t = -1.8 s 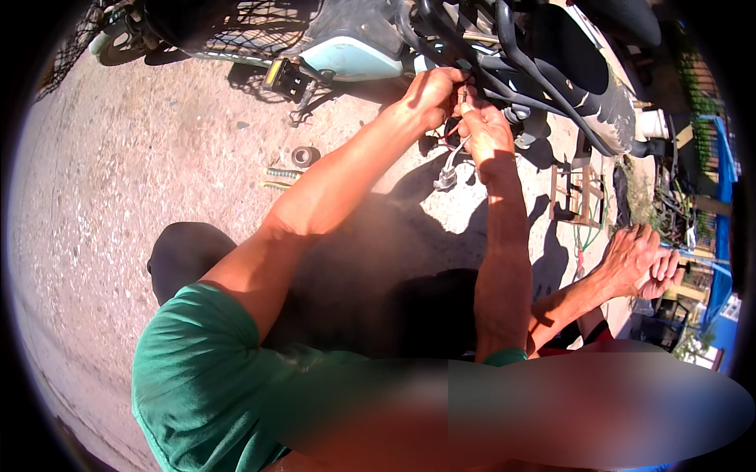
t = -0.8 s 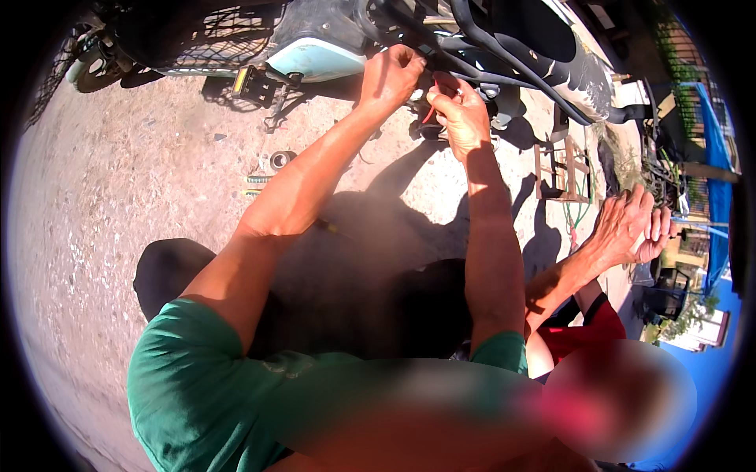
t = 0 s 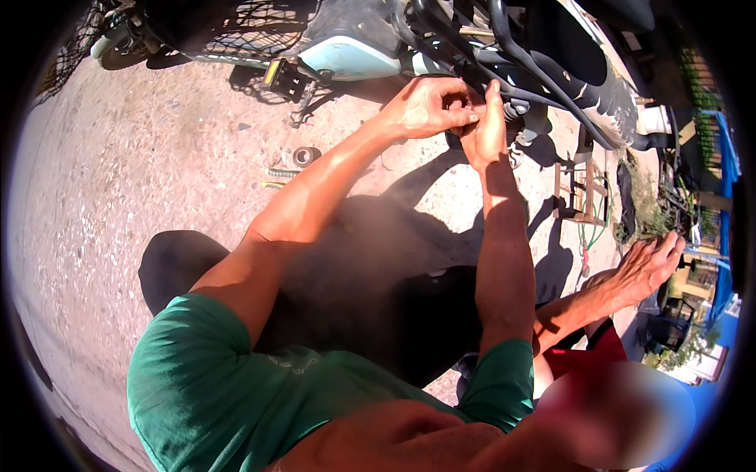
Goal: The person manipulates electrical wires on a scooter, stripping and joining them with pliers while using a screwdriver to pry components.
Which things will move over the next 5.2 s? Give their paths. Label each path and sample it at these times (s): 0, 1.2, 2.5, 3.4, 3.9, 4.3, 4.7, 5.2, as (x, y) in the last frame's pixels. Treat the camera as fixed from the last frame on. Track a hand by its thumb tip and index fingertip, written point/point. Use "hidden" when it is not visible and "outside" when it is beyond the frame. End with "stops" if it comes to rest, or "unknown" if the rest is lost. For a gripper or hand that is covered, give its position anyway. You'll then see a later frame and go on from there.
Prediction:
left hand: (468, 103)/(463, 97) (452, 80)/(445, 84) (459, 71)/(458, 76) (459, 67)/(454, 79) (454, 66)/(456, 79) (450, 59)/(456, 81) (447, 77)/(449, 59) (449, 63)/(448, 65)
right hand: (496, 83)/(454, 83) (460, 90)/(457, 92) (469, 67)/(466, 71) (466, 72)/(466, 70) stops

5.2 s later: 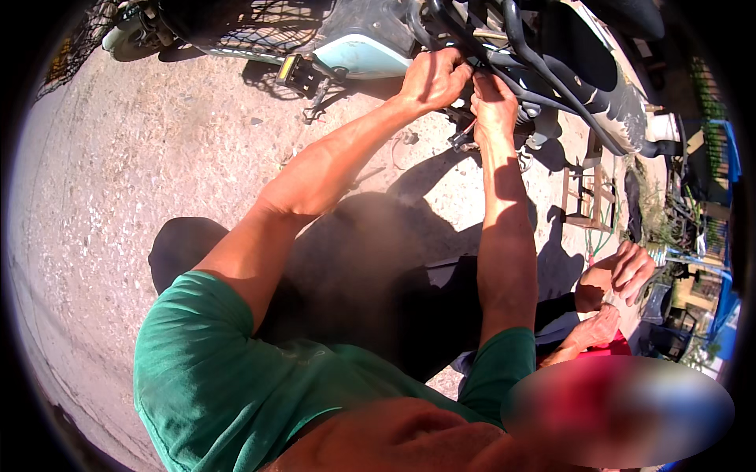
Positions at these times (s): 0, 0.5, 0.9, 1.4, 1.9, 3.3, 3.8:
left hand: (463, 66)/(462, 68) (456, 70)/(457, 52) (471, 72)/(467, 77) (461, 73)/(455, 65) (464, 66)/(470, 75) (467, 69)/(470, 79) (471, 76)/(468, 64)

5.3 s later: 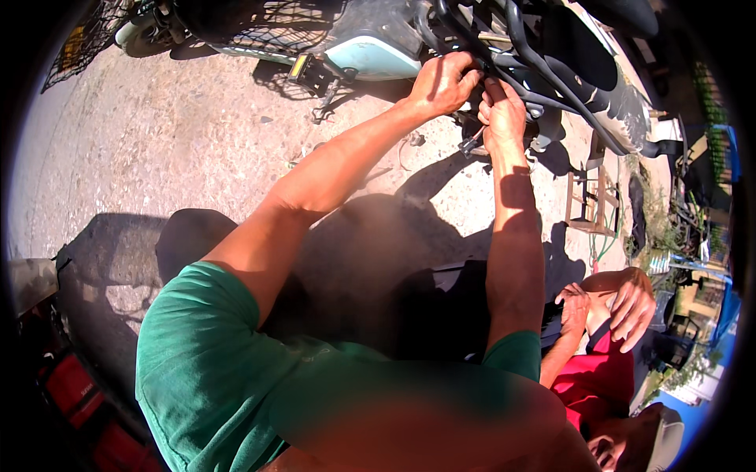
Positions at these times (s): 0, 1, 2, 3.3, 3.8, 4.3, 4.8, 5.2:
red-wired cable with black connector: (470, 143) (474, 138) (469, 139) (467, 117) stops
left hand: (476, 73)/(472, 68) (477, 67)/(477, 77) (480, 78)/(484, 72) (474, 69)/(478, 77) (479, 70)/(484, 74) (485, 73)/(489, 76) (484, 73)/(489, 78) (481, 66)/(489, 71)
right hand: (488, 77)/(484, 77) (495, 77)/(489, 77) (492, 76)/(490, 79) (478, 82)/(482, 82) stops

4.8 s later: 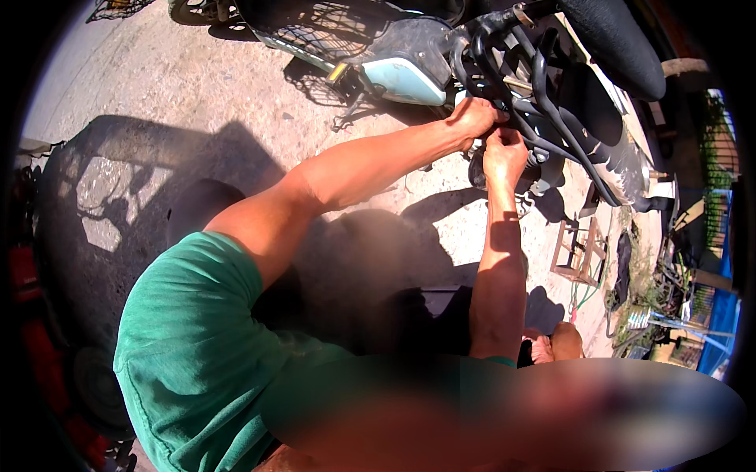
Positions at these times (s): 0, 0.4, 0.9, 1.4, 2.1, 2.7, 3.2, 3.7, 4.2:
red-wired cable with black connector: (476, 155) (474, 154) (475, 157) (478, 174) (472, 166) (474, 175) (476, 176) (475, 176) (450, 168)
black electrical tape roll: hidden hidden hidden (348, 160) (439, 151) (493, 119) (497, 118) (503, 118) hidden
left hand: (502, 117)/(506, 123) (500, 111)/(507, 117) (505, 109)/(512, 117) (409, 153)/(405, 148) (431, 156)/(426, 150) (495, 122)/(485, 117) (495, 119)/(485, 119) (501, 117)/(493, 112) (518, 134)/(525, 128)
right hand: (493, 129)/(496, 131) (492, 128)/(497, 131) (494, 126)/(496, 127) (492, 123)/(494, 123) (497, 124)/(502, 121) (509, 129)/(505, 122) (501, 128)/(499, 123) (495, 124)/(496, 122) (504, 123)/(498, 128)

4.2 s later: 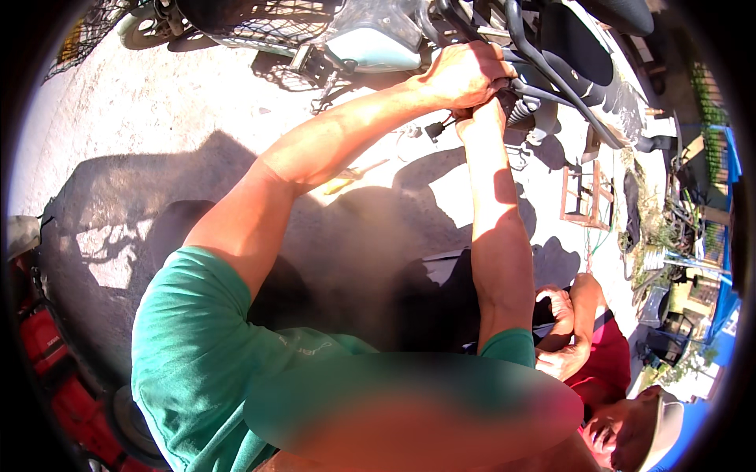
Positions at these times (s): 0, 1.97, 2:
red-wired cable with black connector: (438, 129) (463, 137) (466, 137)
left hand: (503, 82)/(509, 75) (475, 78)/(478, 75) (476, 78)/(479, 75)

